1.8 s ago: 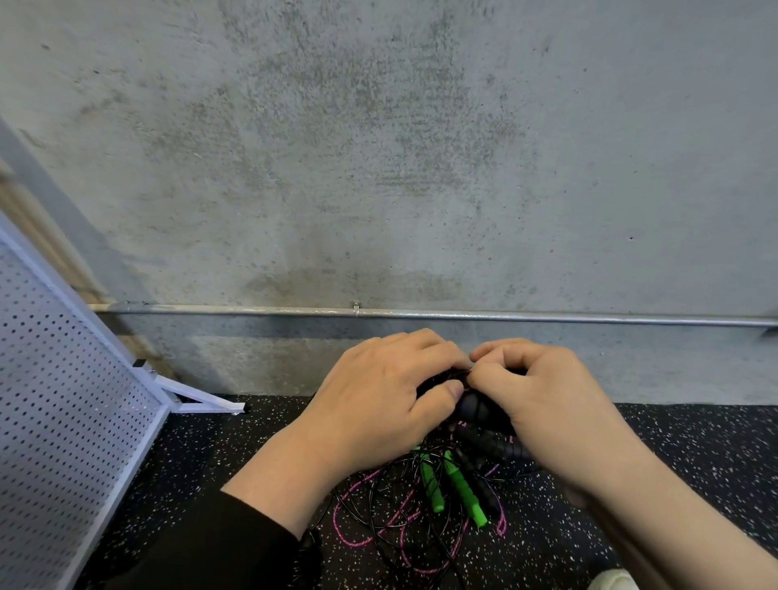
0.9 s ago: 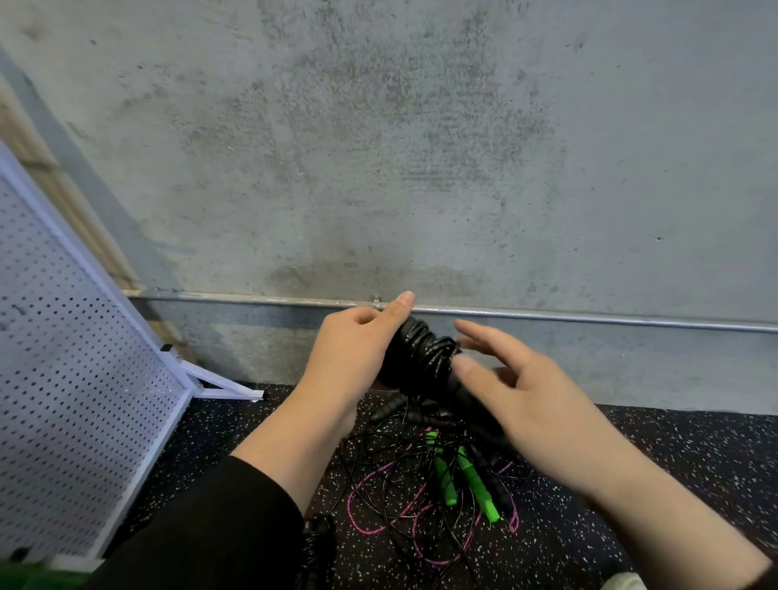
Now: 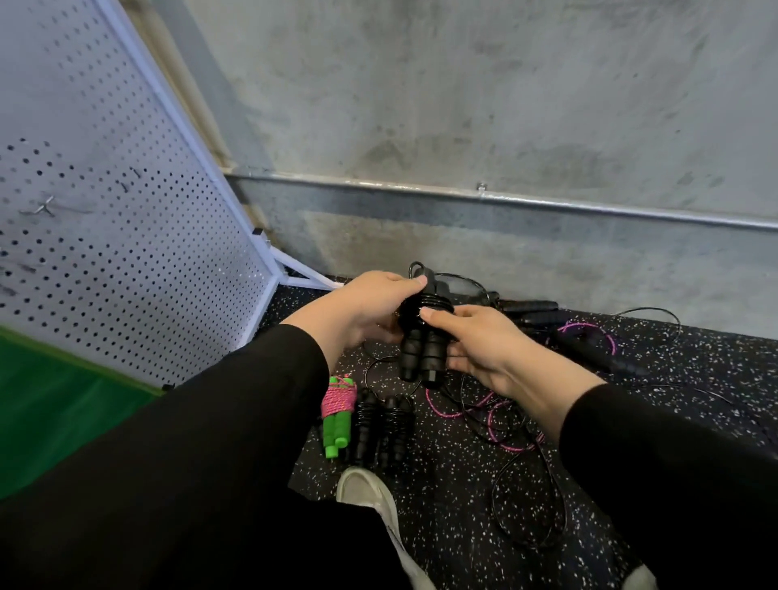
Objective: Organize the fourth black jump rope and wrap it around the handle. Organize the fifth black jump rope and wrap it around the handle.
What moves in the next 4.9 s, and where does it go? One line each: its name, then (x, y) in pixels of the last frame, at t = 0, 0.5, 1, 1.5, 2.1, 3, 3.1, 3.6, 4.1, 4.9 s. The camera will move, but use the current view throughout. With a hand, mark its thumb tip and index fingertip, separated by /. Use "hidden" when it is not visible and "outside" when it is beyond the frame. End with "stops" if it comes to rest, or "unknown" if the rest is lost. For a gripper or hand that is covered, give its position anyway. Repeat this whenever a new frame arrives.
black jump rope with foam handles (fourth): (425, 324) (378, 392) (384, 407) (383, 403) (382, 408) hidden hidden hidden hidden (418, 418)
black jump rope with foam handles (fifth): (596, 356) (596, 356) (596, 356) (596, 356) (596, 356) (596, 356) (596, 356) (572, 349) (568, 319) outside
left hand: (426, 280)/(426, 300) (376, 367)/(384, 373) (378, 395)/(385, 404) (373, 389)/(374, 403) (370, 390)/(367, 397) (417, 349)/(416, 353) (438, 340)/(438, 344) (500, 333)/(498, 337) (511, 314)/(510, 313) (552, 221)/(549, 239)
right hand: (420, 314)/(421, 317) (379, 388)/(384, 391) (385, 420)/(385, 410) (387, 411)/(389, 393) (390, 406)/(391, 401) (445, 354)/(439, 356) (475, 345)/(469, 351) (576, 362)/(569, 349) (574, 327)/(586, 311) outside

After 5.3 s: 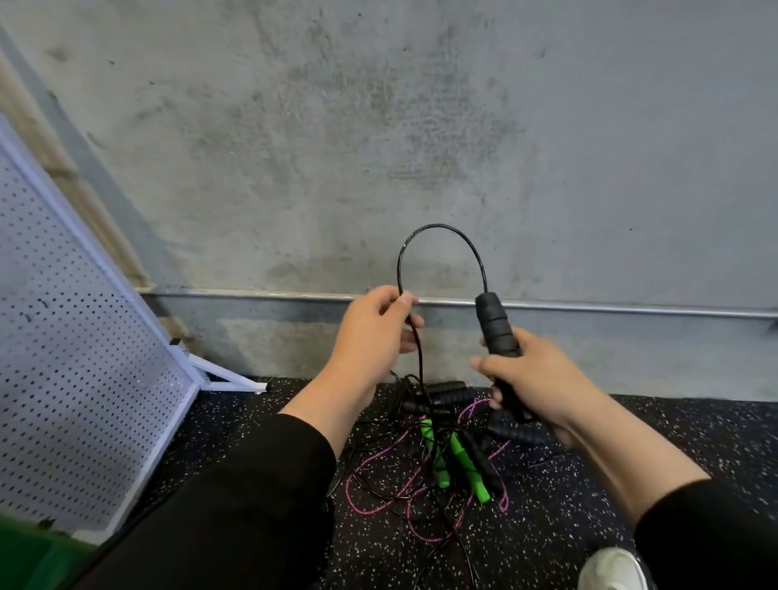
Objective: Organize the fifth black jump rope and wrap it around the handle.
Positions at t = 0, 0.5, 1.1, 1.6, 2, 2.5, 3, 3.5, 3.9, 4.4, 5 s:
black jump rope with foam handles (fifth): (501, 347) (486, 342) (485, 320) (460, 330) (468, 319) (486, 302) (493, 311) (464, 313) (479, 313) (459, 324) (465, 333)
left hand: (405, 296)/(420, 307) (435, 272)/(450, 281) (437, 311)/(449, 333) (413, 271)/(441, 297) (382, 272)/(381, 278) (425, 303)/(418, 332) (432, 315)/(435, 333) (405, 322)/(429, 325) (443, 340)/(438, 360) (408, 306)/(427, 320) (438, 318)/(437, 326)
right hand: (473, 365)/(484, 352) (468, 369)/(470, 345) (454, 337)/(467, 323) (437, 356)/(437, 329) (443, 341)/(449, 320) (453, 317)/(466, 298) (459, 312)/(472, 297) (437, 328)/(443, 307) (455, 292)/(466, 272) (439, 326)/(445, 303) (462, 304)/(469, 314)

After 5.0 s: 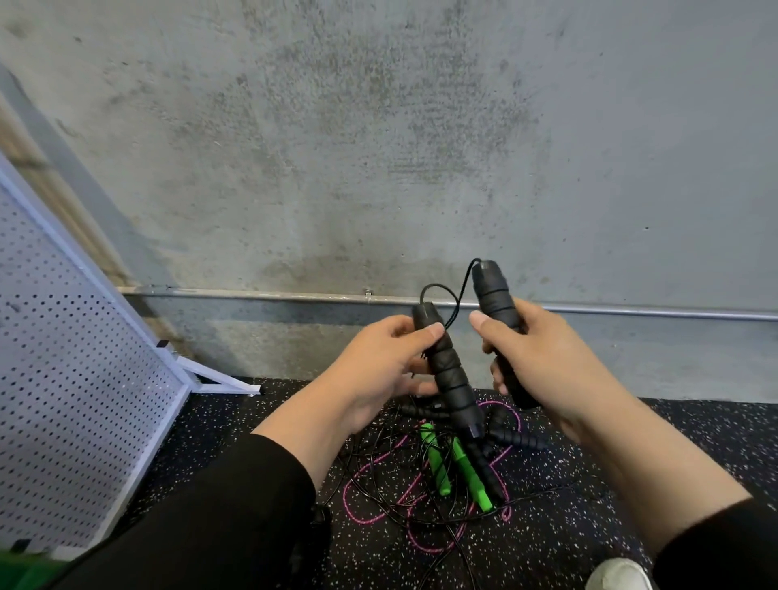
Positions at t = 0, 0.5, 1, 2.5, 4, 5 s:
black jump rope with foam handles (fifth): (474, 347) (458, 349) (441, 349) (454, 317) (446, 314) (461, 352)
left hand: (443, 329)/(442, 336) (443, 312)/(441, 325) (412, 274)/(423, 312) (437, 315)/(449, 343) (430, 292)/(441, 334) (441, 316)/(429, 344)
right hand: (472, 314)/(479, 325) (442, 357)/(440, 340) (451, 323)/(398, 355) (448, 342)/(439, 298) (444, 337)/(460, 286) (486, 288)/(468, 314)

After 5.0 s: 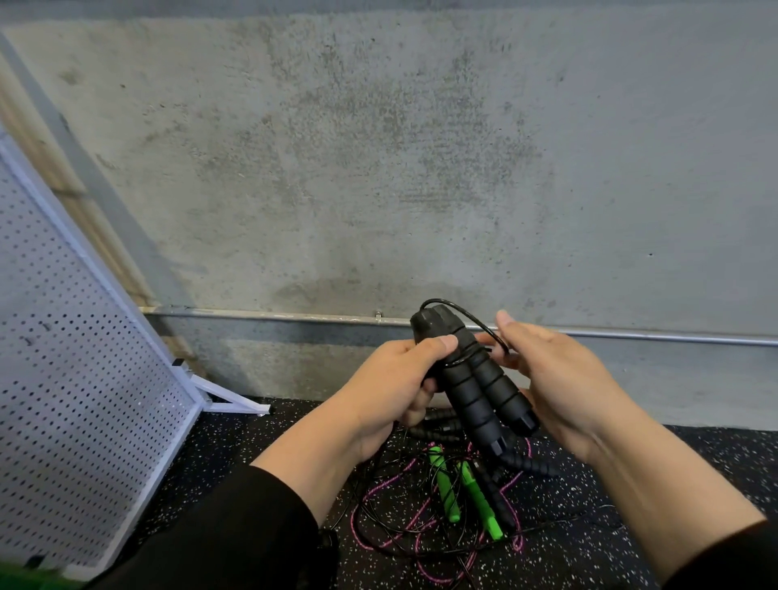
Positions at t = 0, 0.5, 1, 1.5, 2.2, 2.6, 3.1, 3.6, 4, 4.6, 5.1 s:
black jump rope with foam handles (fifth): (470, 375) (475, 378) (484, 354) (434, 365) (451, 330) (454, 328) (438, 338) (455, 333) (465, 321) (436, 339) (438, 332)
left hand: (451, 340)/(440, 367) (450, 340)/(438, 377) (434, 319)/(446, 394) (437, 323)/(434, 370) (413, 300)/(419, 346) (411, 297)/(434, 356) (408, 312)/(407, 341) (419, 310)/(418, 352) (436, 317)/(448, 363) (434, 319)/(445, 358) (430, 324)/(430, 354)
right hand: (493, 314)/(476, 338) (468, 347)/(435, 394) (467, 363)/(472, 336) (435, 401)/(429, 330) (484, 324)/(448, 328) (467, 346)/(470, 309) (436, 379)/(444, 319) (456, 364)/(453, 360) (464, 359)/(474, 306) (442, 370)/(462, 306) (480, 321)/(446, 342)

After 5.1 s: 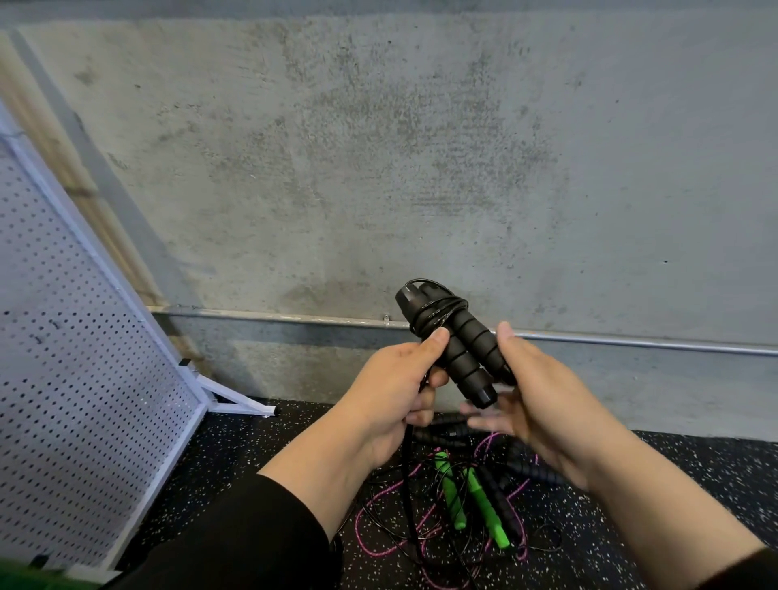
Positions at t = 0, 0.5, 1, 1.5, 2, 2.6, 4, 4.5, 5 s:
black jump rope with foam handles (fifth): (452, 338) (482, 314) (451, 344) (452, 339) (476, 316) (442, 346) (451, 338) (462, 330) (445, 328)
left hand: (445, 330)/(444, 360) (444, 319)/(462, 369) (421, 308)/(454, 371) (434, 314)/(431, 360) (438, 313)/(454, 368) (435, 317)/(441, 359) (429, 306)/(442, 343) (436, 309)/(454, 351) (412, 297)/(456, 343)
right hand: (496, 328)/(460, 348) (510, 327)/(497, 311) (461, 388)/(455, 336) (512, 318)/(469, 337) (503, 329)/(485, 319) (445, 385)/(442, 337) (517, 313)/(471, 333) (474, 356)/(478, 337) (470, 367)/(464, 319)

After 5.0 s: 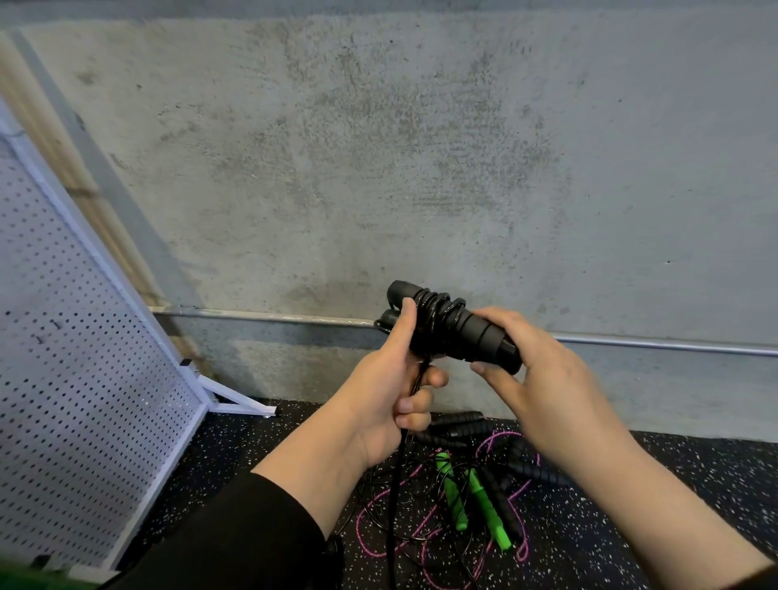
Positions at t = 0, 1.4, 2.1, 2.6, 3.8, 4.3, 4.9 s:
black jump rope with foam handles (fifth): (447, 328) (455, 339) (451, 336) (464, 352) (488, 331) (467, 357) (484, 338)
left hand: (413, 298)/(458, 343) (441, 311)/(440, 356) (432, 305)/(449, 352) (451, 317)/(450, 354) (452, 321)/(462, 361) (463, 340)/(444, 371) (461, 339)/(463, 362)
right hand: (472, 367)/(466, 319) (515, 315)/(463, 349) (477, 352)/(474, 316) (468, 383)/(467, 360) (496, 341)/(499, 310) (451, 391)/(458, 332) (503, 336)/(485, 330)

